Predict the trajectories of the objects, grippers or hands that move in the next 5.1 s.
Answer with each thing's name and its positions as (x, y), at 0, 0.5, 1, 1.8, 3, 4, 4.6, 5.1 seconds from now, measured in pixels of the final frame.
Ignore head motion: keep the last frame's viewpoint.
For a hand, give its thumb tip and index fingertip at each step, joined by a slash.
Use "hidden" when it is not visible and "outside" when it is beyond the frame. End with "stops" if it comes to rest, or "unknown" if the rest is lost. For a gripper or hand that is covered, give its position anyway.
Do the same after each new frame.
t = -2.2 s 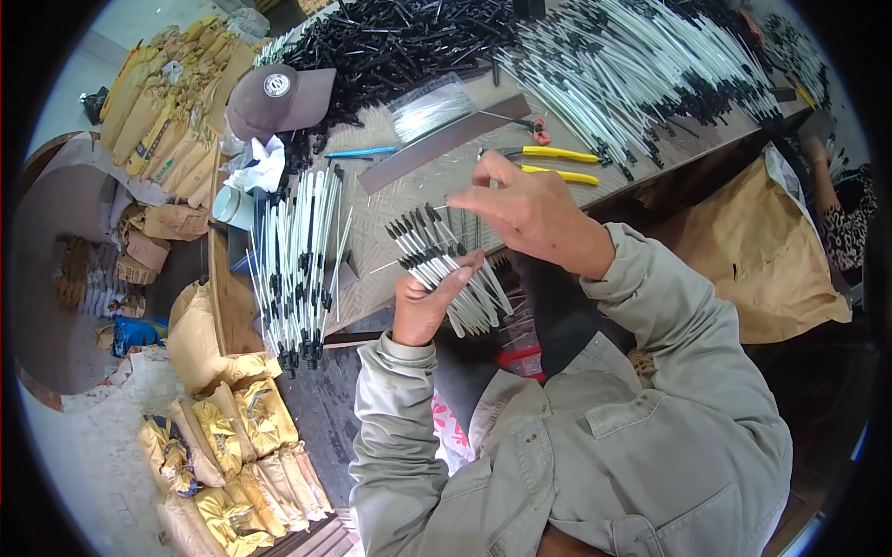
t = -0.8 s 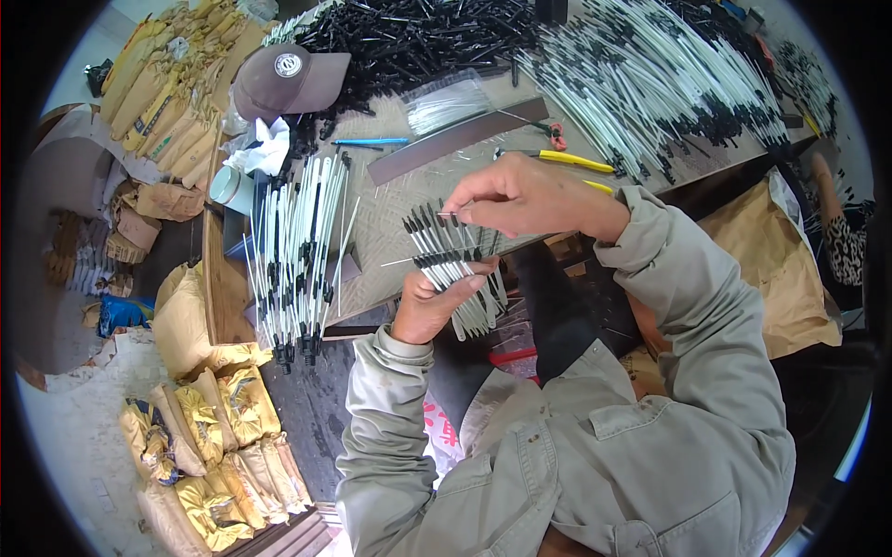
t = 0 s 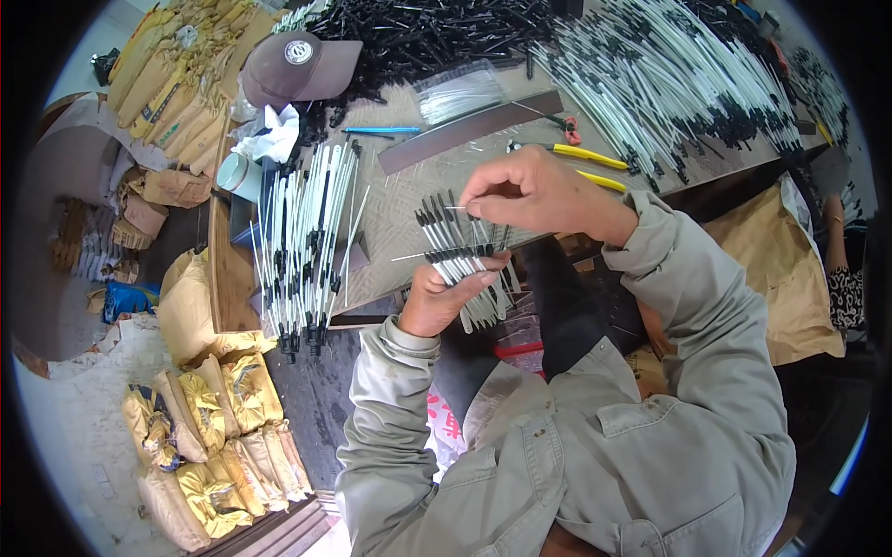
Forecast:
bundle of black and white umbrella ribs: (463, 259) (463, 262) (457, 267) (459, 268) (461, 269) (461, 275) (452, 284) (450, 290)
thin metal wire: (461, 207) (453, 214) (448, 221) (445, 223) (455, 221) (449, 229) (436, 244) (430, 251)
left hand: (489, 278)/(498, 264) (488, 286)/(496, 269) (490, 289)/(494, 272) (492, 293)/(501, 276) (486, 284)/(430, 233) (487, 290)/(442, 237) (488, 305)/(491, 288) (490, 310)/(493, 293)
right hand: (478, 211)/(472, 206) (467, 219)/(455, 210) (471, 222)/(468, 212) (462, 230)/(450, 220) (477, 224)/(464, 219) (464, 243)/(456, 234) (457, 242)/(447, 234) (451, 251)/(449, 244)

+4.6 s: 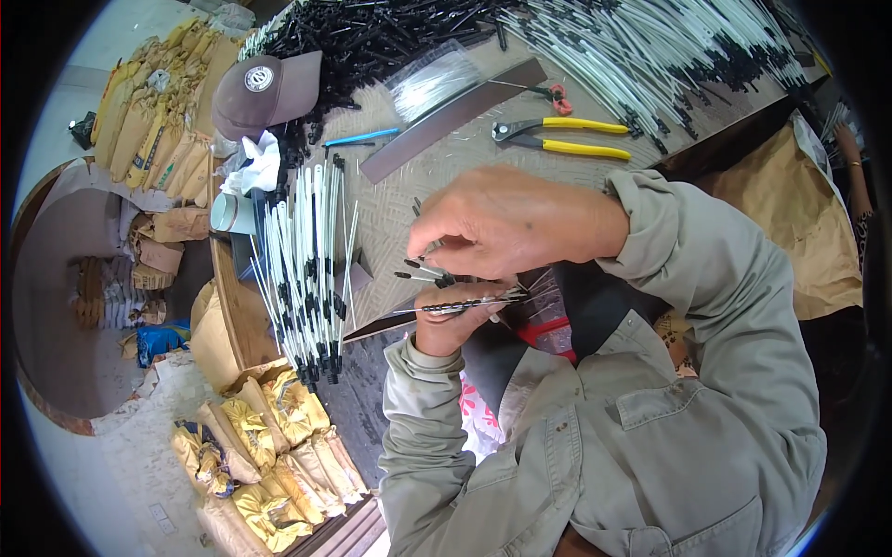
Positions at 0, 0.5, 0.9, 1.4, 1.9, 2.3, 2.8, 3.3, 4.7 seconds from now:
thin metal wire: (425, 260) (419, 271) (423, 271) (422, 269) (418, 286) (419, 287) (417, 285) (418, 289) (454, 283)
needle tool with red end: (557, 97) (557, 97) (557, 97) (557, 97) (557, 97) (557, 97) (557, 97) (557, 97) (513, 115)
left hand: (499, 305)/(499, 288) (502, 311)/(502, 293) (502, 313)/(504, 295) (498, 313)/(500, 296) (491, 322)/(495, 301) (491, 322)/(494, 305) (491, 322)/(486, 308) (492, 322)/(497, 305) (484, 316)/(483, 302)
right hand: (446, 256)/(437, 247) (441, 268)/(440, 257) (442, 268)/(450, 260) (445, 266)/(451, 259) (447, 281)/(452, 274) (447, 281)/(432, 277) (440, 276)/(434, 275) (434, 286)/(418, 280) (499, 107)/(503, 102)

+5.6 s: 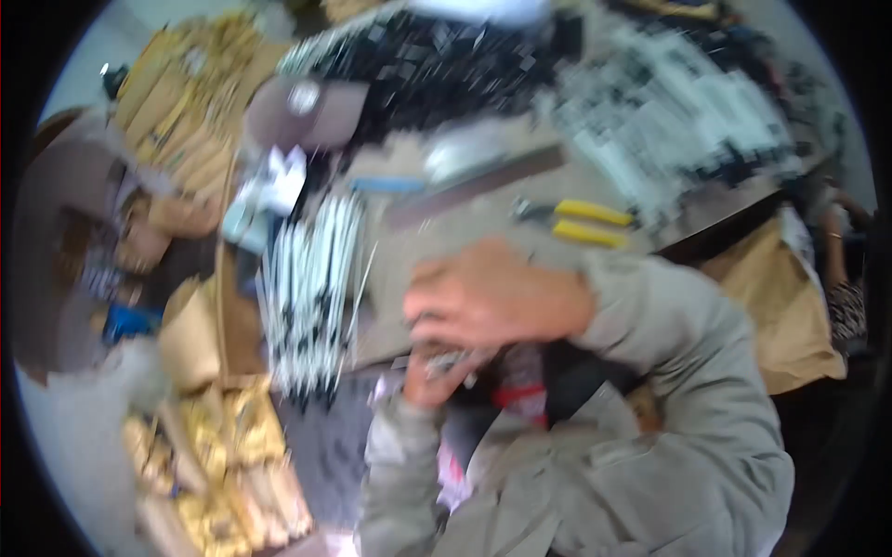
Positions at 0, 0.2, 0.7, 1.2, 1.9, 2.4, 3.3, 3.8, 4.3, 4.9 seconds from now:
bundle of black and white umbrella ribs: (449, 362) (461, 361) (472, 334) (465, 344) (456, 345) (452, 345) (482, 328) (484, 322) (481, 330) (476, 326)
thin metal wire: hidden hidden hidden hidden (446, 308) (445, 306) (467, 317) (467, 319) (468, 321) (488, 300)
needle tool with red end: hidden hidden hidden hidden hidden hidden hidden hidden (571, 359) (582, 253)
left hand: (480, 346)/(483, 331) (475, 364)/(477, 344) (486, 350)/(448, 306) (483, 355)/(451, 307) (477, 357)/(416, 305) (476, 357)/(402, 309) (496, 356)/(453, 299) (498, 357)/(459, 299) (494, 355)/(460, 311) (485, 357)/(465, 322)
right hand: (433, 312)/(431, 298) (425, 336)/(433, 325) (453, 320)/(467, 309) (461, 342)/(451, 320) (501, 320)/(476, 312) (500, 325)/(479, 313) (493, 322)/(471, 317) (512, 313)/(470, 301) (496, 336)/(464, 321) (532, 214)/(522, 202)

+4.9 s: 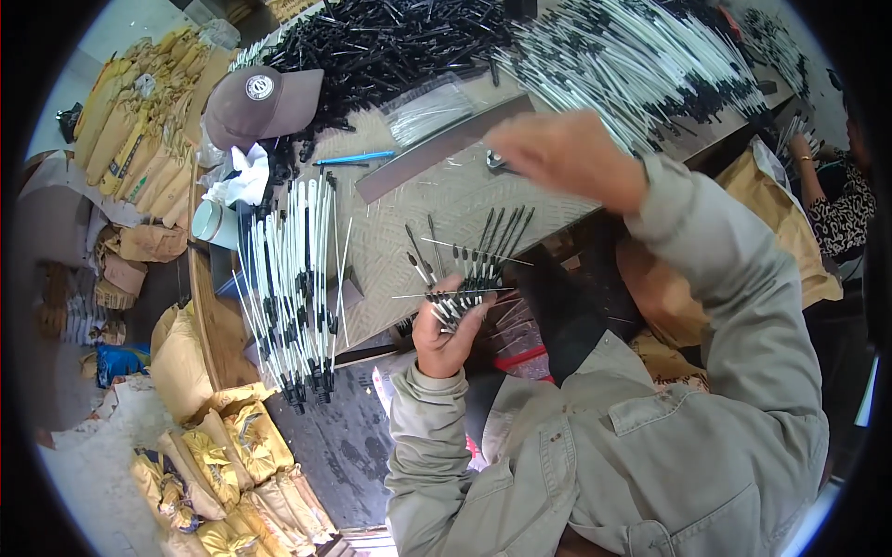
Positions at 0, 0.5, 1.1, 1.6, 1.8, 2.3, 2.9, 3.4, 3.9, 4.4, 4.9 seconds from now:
bundle of black and white umbrella ribs: (467, 278) (448, 305) (444, 306) (440, 308) (441, 313) (444, 319) (458, 320) (455, 329) (449, 334) (438, 334) (441, 332)
thin metal wire: (475, 251) (431, 253) (436, 257) (428, 262) (424, 269) (422, 282) (417, 295) (418, 301) (419, 307) (409, 299) (406, 302)
needle tool with red end: (565, 188) (554, 135) stops
left hand: (481, 310)/(455, 277) (468, 316)/(465, 304) (472, 319)/(444, 289) (470, 320)/(444, 293) (470, 325)/(468, 305) (480, 331)/(480, 317) (481, 337)/(489, 318) (482, 340)/(479, 318) (487, 329)/(481, 316) (482, 327)/(457, 292) (480, 329)/(453, 295)
right hand: (508, 154)/(496, 143) (454, 257)/(441, 249) (466, 257)/(443, 255) (458, 260)/(440, 259) (452, 274)/(442, 267) (446, 279)/(423, 273) (441, 292)/(423, 286) (456, 289)/(437, 296) (448, 298)/(437, 295) (434, 301)/(424, 297) (436, 299)/(419, 296)

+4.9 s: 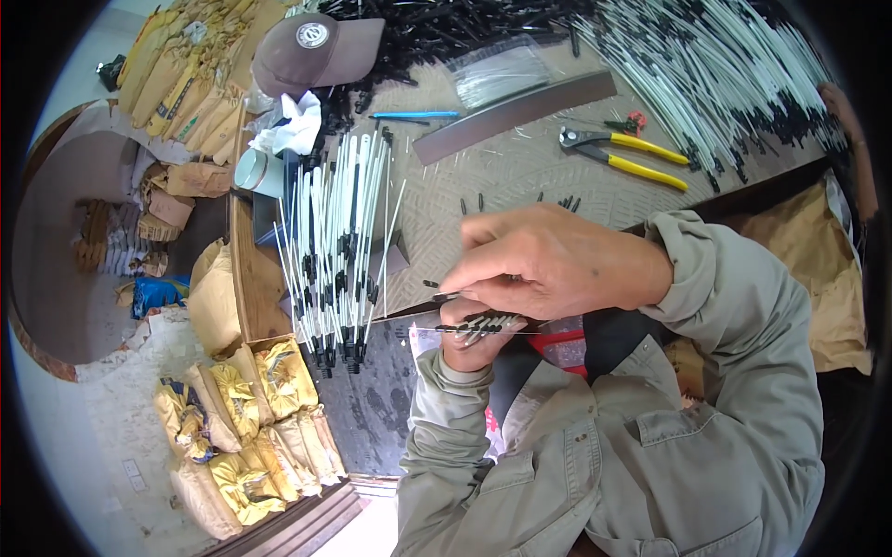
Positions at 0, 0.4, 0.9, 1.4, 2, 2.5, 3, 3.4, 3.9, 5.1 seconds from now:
bundle of black and white umbrella ribs: (482, 320) (482, 310) (484, 319) (482, 322) (491, 313) (482, 327) (493, 322) (524, 288) (503, 282) (518, 297)
thin metal wire: (449, 294) (457, 286) hidden hidden hidden hidden (446, 302) (527, 281) (491, 273) (526, 366)
left hand: (524, 323)/(502, 285) (529, 320)/(443, 270) (530, 319)/(458, 271) (529, 316)/(440, 272) (526, 328)/(496, 290) (525, 332)/(514, 310) (527, 320)/(520, 301) (544, 317)/(548, 303) (537, 328)/(546, 311) (551, 352)/(559, 321)
right hand: (482, 297)/(464, 289) (495, 285)/(456, 280) (489, 299)/(462, 300) (483, 299)/(470, 296) (496, 281)/(467, 272) (480, 296)/(500, 285) (469, 311)/(471, 296) (559, 236)/(531, 203) (519, 278)/(479, 264) (556, 285)/(516, 245)

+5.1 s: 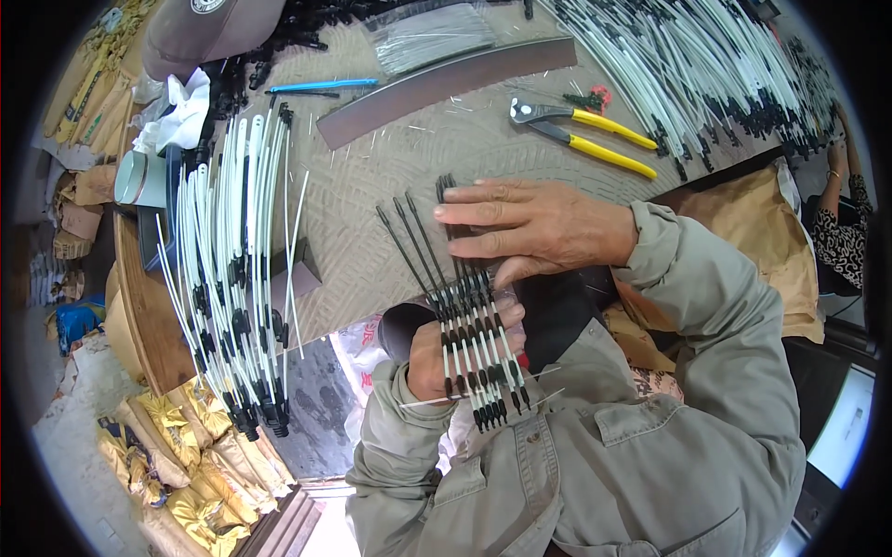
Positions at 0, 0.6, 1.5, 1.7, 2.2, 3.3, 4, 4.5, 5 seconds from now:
bundle of black and white umbrella ribs: (463, 309) (465, 306) (456, 297) (461, 299) (463, 295) (463, 280) (461, 288) stops
thin metal wire: (481, 389) (482, 389) (437, 327) (441, 302) (437, 299) (474, 315) (471, 322) (479, 315) (475, 303)
thin metal wire: hidden hidden hidden hidden hidden hidden (430, 176) (435, 174) (395, 193)
left hand: (507, 367)/(515, 334) (507, 359)/(518, 327) (495, 350)/(505, 317) (472, 371)/(474, 311) (439, 353)/(442, 254) (440, 326)/(471, 242) (434, 326)/(473, 245) (441, 321)/(472, 242) (473, 326)/(478, 246)
right hand: (508, 291)/(457, 246) (504, 296)/(445, 241) (454, 279)/(400, 225) (447, 259)/(397, 206) (444, 238)/(399, 191) (455, 146)/(458, 144) (466, 175)/(457, 170) (471, 169)/(467, 162) (514, 427)/(484, 397)

